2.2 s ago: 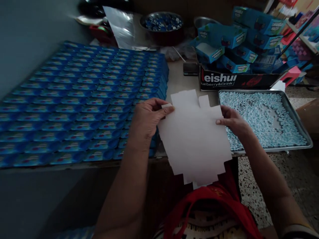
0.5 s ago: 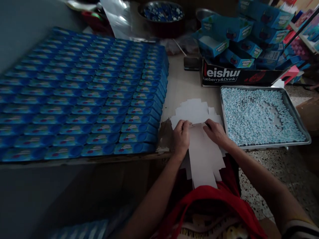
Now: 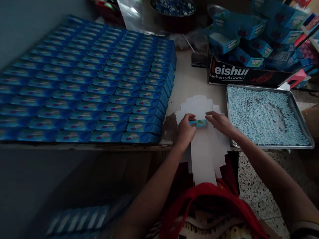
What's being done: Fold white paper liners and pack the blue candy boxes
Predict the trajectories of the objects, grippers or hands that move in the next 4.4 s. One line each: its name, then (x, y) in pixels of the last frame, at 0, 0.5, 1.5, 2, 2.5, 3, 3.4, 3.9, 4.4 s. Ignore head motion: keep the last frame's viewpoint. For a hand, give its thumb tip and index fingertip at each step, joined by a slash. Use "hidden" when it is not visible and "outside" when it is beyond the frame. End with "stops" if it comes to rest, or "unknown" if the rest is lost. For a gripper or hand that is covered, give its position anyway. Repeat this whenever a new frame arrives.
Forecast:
white and teal fold-up candy box: (204, 149) (205, 147) (204, 141) (202, 145) (204, 151) (207, 151) (206, 151) (208, 149) (210, 150)
left hand: (194, 125)/(195, 118) (194, 125)/(190, 116) (191, 142)/(179, 132) (196, 140)/(197, 121) (191, 139)/(195, 126) (196, 134)/(189, 120) (196, 133)/(194, 131) (195, 127)/(191, 128) (198, 125)/(195, 125)
right hand: (204, 118)/(204, 116) (197, 123)/(197, 121) (211, 133)/(214, 122) (209, 136)/(207, 122) (210, 132)/(206, 128) (214, 134)/(208, 130) (211, 131)/(208, 127) (211, 132)/(205, 130) (210, 132)/(207, 120)

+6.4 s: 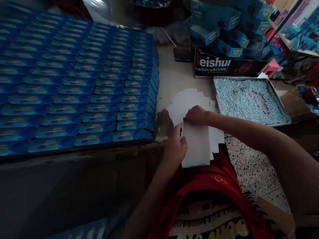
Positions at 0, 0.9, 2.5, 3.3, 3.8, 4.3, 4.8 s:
white and teal fold-up candy box: (196, 143) (190, 119) (194, 125) (195, 124) (191, 124) (218, 72) (221, 2)
white and teal fold-up candy box: hidden (199, 144) (199, 144) (199, 144) (199, 144) (199, 144) (194, 134)
left hand: (184, 137)/(184, 124) (191, 122)/(190, 124) unknown

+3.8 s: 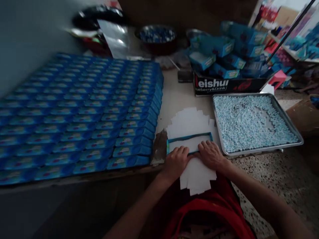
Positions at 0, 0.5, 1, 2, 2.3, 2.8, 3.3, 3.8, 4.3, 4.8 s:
white and teal fold-up candy box: (190, 144) (214, 94) (214, 34) (222, 36) stops
white and teal fold-up candy box: (195, 167) (195, 167) (195, 152) (193, 143) (197, 153) (193, 160) (199, 159) (202, 164) (199, 164) (203, 162)
left hand: (193, 154)/(187, 153) (182, 143)/(179, 137) (195, 129)/(189, 115) (183, 113)/(180, 112) (180, 122)/(177, 106) (175, 150)/(177, 134) (182, 143)/(183, 132) (185, 131)/(185, 134) (188, 137)/(188, 132) (186, 138)/(182, 131)
right hand: (195, 153)/(200, 150) (227, 118)/(216, 109) (217, 38)/(215, 37) (213, 122)/(214, 109) (215, 120)/(215, 112) (210, 136)/(210, 127) (199, 131)/(198, 132) (204, 135)/(202, 128) (199, 133)/(195, 133) unknown

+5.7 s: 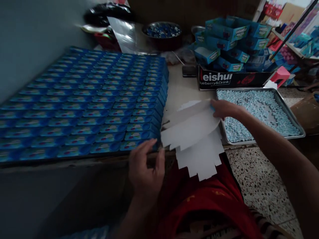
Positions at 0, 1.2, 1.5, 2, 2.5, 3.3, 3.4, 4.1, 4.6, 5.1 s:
white and teal fold-up candy box: (191, 126) (196, 136) (201, 149) (207, 157) (209, 162) (196, 151) (195, 151) (200, 154) (201, 157) (203, 155)
left hand: (168, 151)/(163, 144) (181, 131)/(175, 122) (185, 135)/(189, 125) (191, 140)/(197, 136) (199, 142)/(205, 140) (187, 128)/(190, 124) (188, 128)/(186, 121) (187, 134)/(195, 134) (187, 137)/(192, 133) (183, 153)/(189, 150)
right hand: (216, 114)/(212, 109) (194, 115)/(193, 114) (207, 126)/(201, 125) (217, 136)/(212, 133) (213, 138)/(211, 136) (203, 128)/(201, 126) (205, 130)/(203, 127) (203, 129)/(199, 129) (196, 134)/(196, 134) (196, 128)/(194, 131)

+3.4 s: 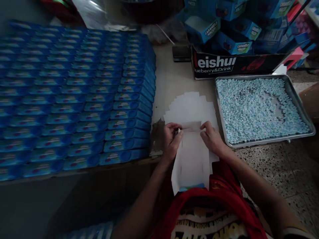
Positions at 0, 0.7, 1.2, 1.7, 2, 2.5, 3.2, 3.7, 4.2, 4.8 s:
white and teal fold-up candy box: (191, 157) (198, 160) (200, 162) (202, 157) (191, 128) (190, 123) (190, 128) (192, 134) (191, 130) (188, 133)
left hand: (182, 131)/(180, 122) (181, 138)/(191, 137) (181, 143)/(187, 137) (176, 165)/(183, 161) (187, 143)/(189, 145) (193, 133)/(190, 132) (188, 139)/(190, 139) (186, 123)/(196, 127) (185, 134)/(185, 133) (186, 142)/(185, 142)
right hand: (203, 131)/(201, 127) (200, 132)/(196, 130) (192, 135)/(192, 134) (192, 129)/(191, 133) (171, 117)/(160, 113) (202, 138)/(198, 135) (197, 141)/(200, 137) (204, 143)/(199, 143) (194, 139)/(195, 137) (192, 143)/(198, 139)

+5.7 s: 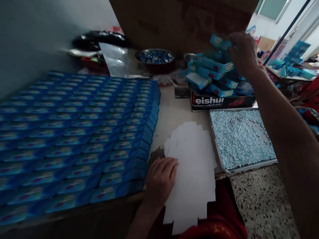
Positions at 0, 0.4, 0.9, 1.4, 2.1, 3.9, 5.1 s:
white and teal fold-up candy box: (190, 176) (187, 174) (190, 178) (195, 173) (193, 179) (184, 185) (195, 174)
left hand: (175, 166)/(178, 161) (190, 150)/(186, 133) (188, 145)/(186, 137) (179, 146)/(174, 130) (183, 155)/(184, 153) (149, 206)/(147, 202) (178, 166)/(179, 152)
right hand: (229, 40)/(231, 42) (208, 154)/(207, 152) (212, 159)/(209, 155) (210, 148)/(213, 140) (198, 150)/(197, 152) (186, 152)/(186, 149) (196, 148)/(191, 145)

